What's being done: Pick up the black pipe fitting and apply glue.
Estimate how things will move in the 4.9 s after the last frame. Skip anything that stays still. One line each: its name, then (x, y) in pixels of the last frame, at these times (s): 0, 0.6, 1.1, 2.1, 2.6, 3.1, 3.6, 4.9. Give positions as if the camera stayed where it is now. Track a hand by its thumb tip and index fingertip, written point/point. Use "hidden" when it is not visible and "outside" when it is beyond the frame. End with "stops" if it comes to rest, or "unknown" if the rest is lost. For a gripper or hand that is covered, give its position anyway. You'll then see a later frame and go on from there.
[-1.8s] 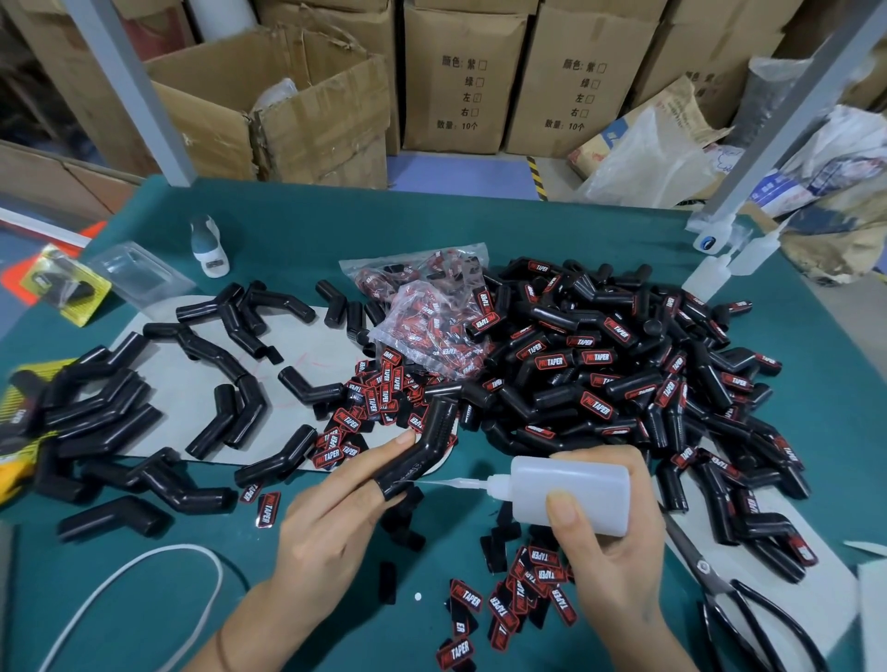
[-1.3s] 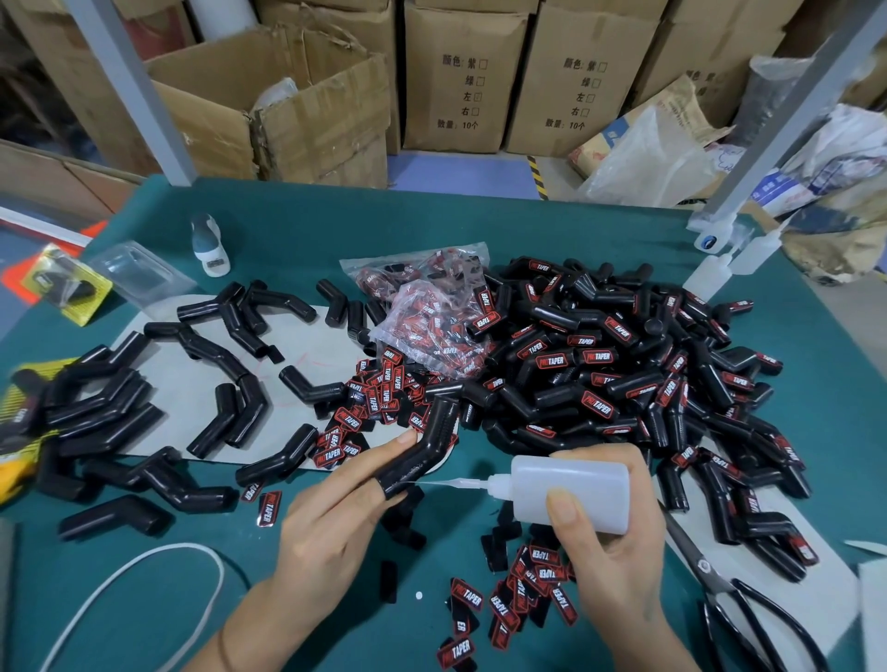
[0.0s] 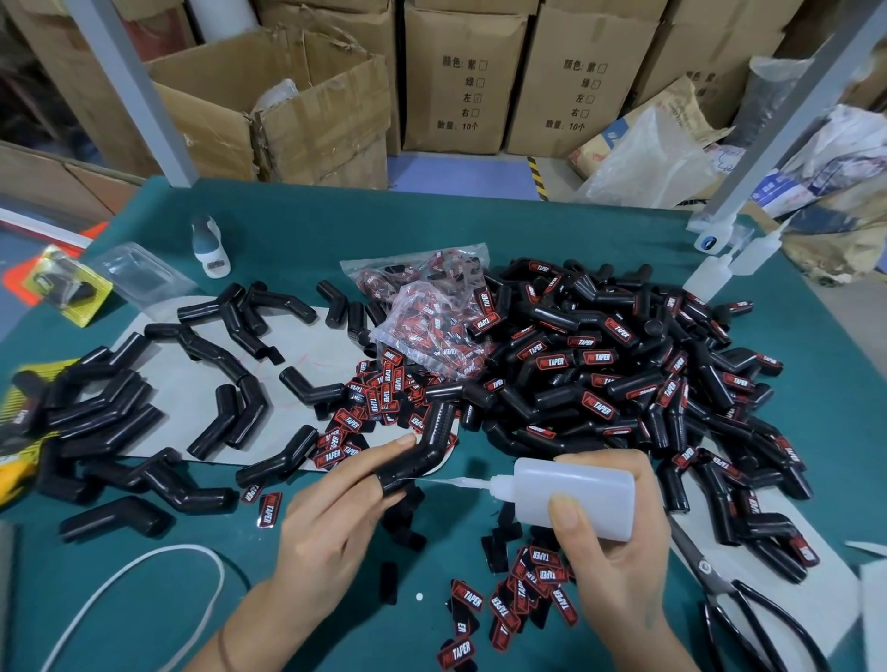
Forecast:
left hand: (390, 471)/(387, 474) (390, 471)/(388, 474) (389, 470)/(385, 484) (386, 470)/(384, 479) (384, 470)/(384, 482) (381, 469)/(375, 491) stops

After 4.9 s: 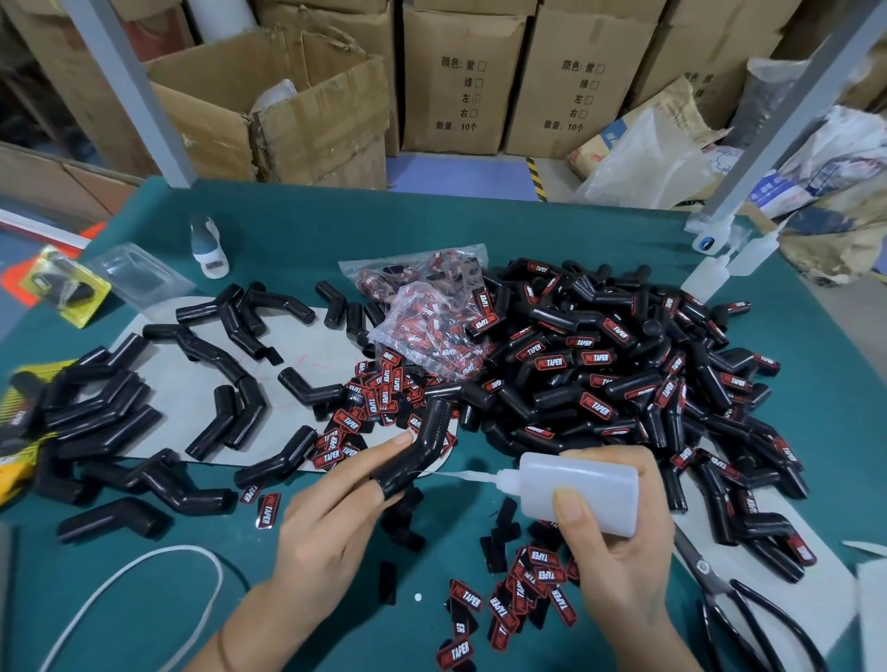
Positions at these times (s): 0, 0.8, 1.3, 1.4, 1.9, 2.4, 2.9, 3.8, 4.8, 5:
left hand: (376, 473)/(378, 489) (378, 466)/(383, 486) (377, 466)/(380, 487) (377, 466)/(382, 484) (385, 468)/(381, 486) (392, 474)/(390, 469) (392, 477)/(390, 466) (387, 474)/(386, 464) (387, 472)/(382, 474) (384, 472)/(382, 479)

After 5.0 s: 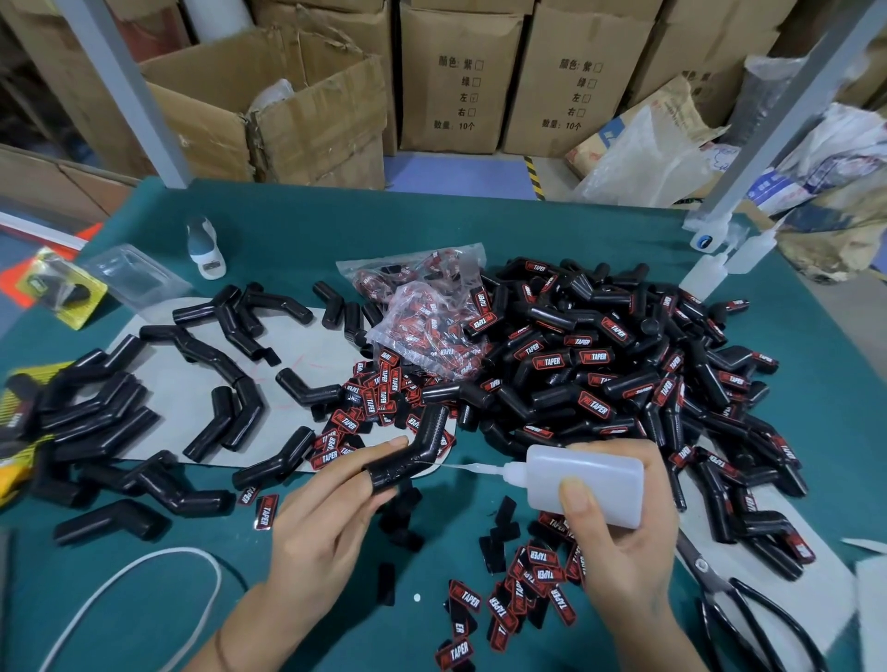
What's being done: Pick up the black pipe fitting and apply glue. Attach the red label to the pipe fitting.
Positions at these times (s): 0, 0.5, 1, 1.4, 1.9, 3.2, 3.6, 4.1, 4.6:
black angled pipe fitting: (420, 454) (351, 410) (354, 421) (346, 423) (347, 439) (369, 440) (363, 431) (373, 441) (379, 465)
white glue bottle with nozzle: (581, 484) (539, 442) (466, 464) stops
red TAPER label: (463, 596) (463, 596) (463, 596) (463, 596) (461, 597) (446, 574) (428, 567) (428, 585) (438, 569)
left hand: (382, 473)/(380, 480) (315, 423)/(337, 403) (335, 432)/(331, 421) (334, 427)/(315, 396) (329, 432)/(321, 376) (372, 447)/(378, 419) (371, 443)/(363, 424) (376, 449)/(378, 422) (383, 473)/(383, 438)
right hand: (567, 480)/(583, 450) (519, 449)/(532, 435) (454, 477)/(474, 464) (503, 503)/(513, 497) (465, 595)/(456, 570) (456, 566)/(453, 562) (498, 582)/(443, 571) (477, 565)/(424, 549) (425, 576)/(418, 574)

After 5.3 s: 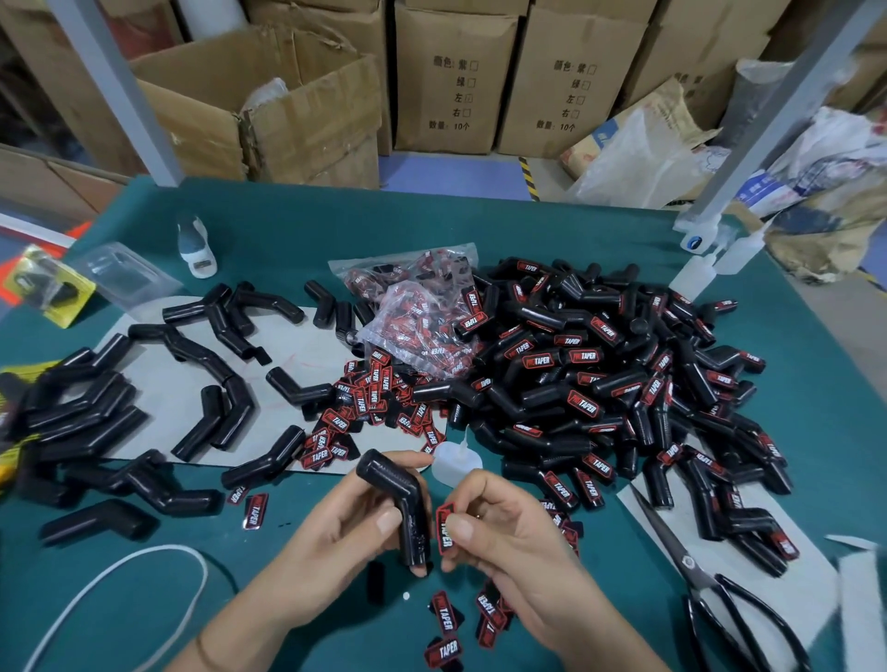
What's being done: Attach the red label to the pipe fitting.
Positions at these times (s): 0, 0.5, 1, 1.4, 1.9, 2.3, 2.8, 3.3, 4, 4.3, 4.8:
black angled pipe fitting: (405, 496) (403, 495) (407, 499) (408, 498) (408, 499) (409, 499) (410, 499) (411, 499) (413, 499) (413, 500) (380, 469)
red TAPER label: (445, 529) (436, 526) (429, 533) (427, 531) (426, 532) (425, 532) (426, 531) (425, 531) (426, 530) (428, 528) (408, 474)
left hand: (400, 501)/(419, 455) (403, 507)/(420, 459) (413, 513)/(428, 463) (412, 515)/(426, 464) (412, 516)/(426, 465) (414, 519)/(427, 467) (414, 519)/(427, 466) (411, 515)/(425, 465) (415, 515)/(428, 465) (416, 510)/(424, 465) (389, 487)/(383, 458)
right hand: (441, 524)/(450, 520) (431, 514)/(442, 516) (424, 527)/(436, 525) (422, 528)/(435, 523) (419, 531)/(436, 524) (420, 530)/(438, 526) (419, 528)/(438, 525) (423, 527)/(440, 526) (424, 523)/(445, 528) (423, 521)/(446, 520) (454, 487)/(444, 485)

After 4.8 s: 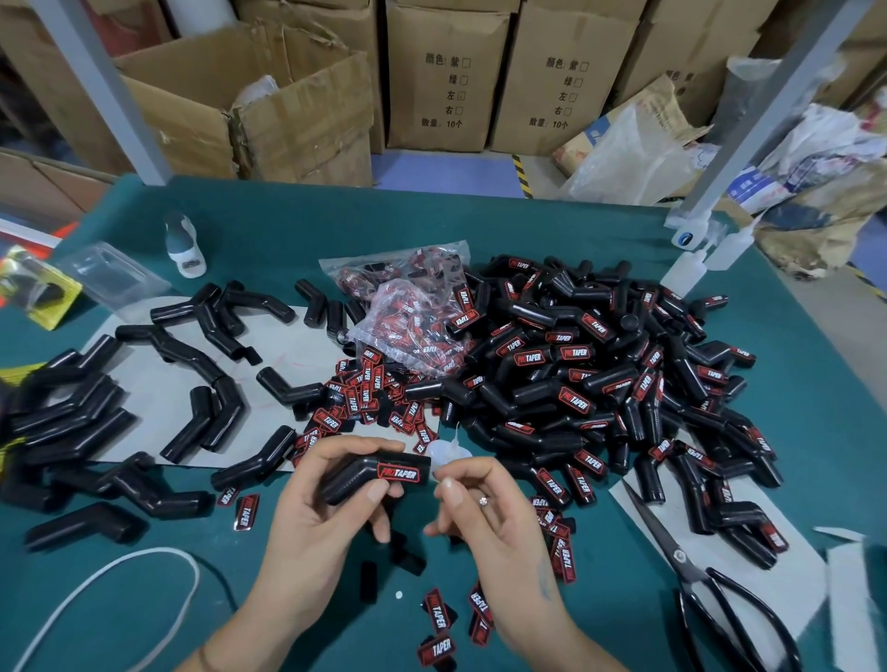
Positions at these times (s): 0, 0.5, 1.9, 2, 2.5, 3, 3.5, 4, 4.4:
black angled pipe fitting: (371, 468) (382, 482) (386, 490) stops
red TAPER label: (399, 472) (406, 486) (413, 496) stops
left hand: (381, 486)/(374, 457) (396, 493)/(382, 464) (401, 495)/(396, 466) (402, 494)/(397, 466) (401, 497)/(396, 468) (402, 497)/(398, 466) (404, 504)/(404, 472) stops
right hand: (445, 485)/(435, 483) (410, 507)/(415, 496) (411, 510)/(412, 517) (408, 509)/(412, 517) (406, 500)/(407, 514) (407, 503)/(409, 513) (404, 520)/(403, 501) (406, 506)/(405, 491) (405, 505)/(403, 493)

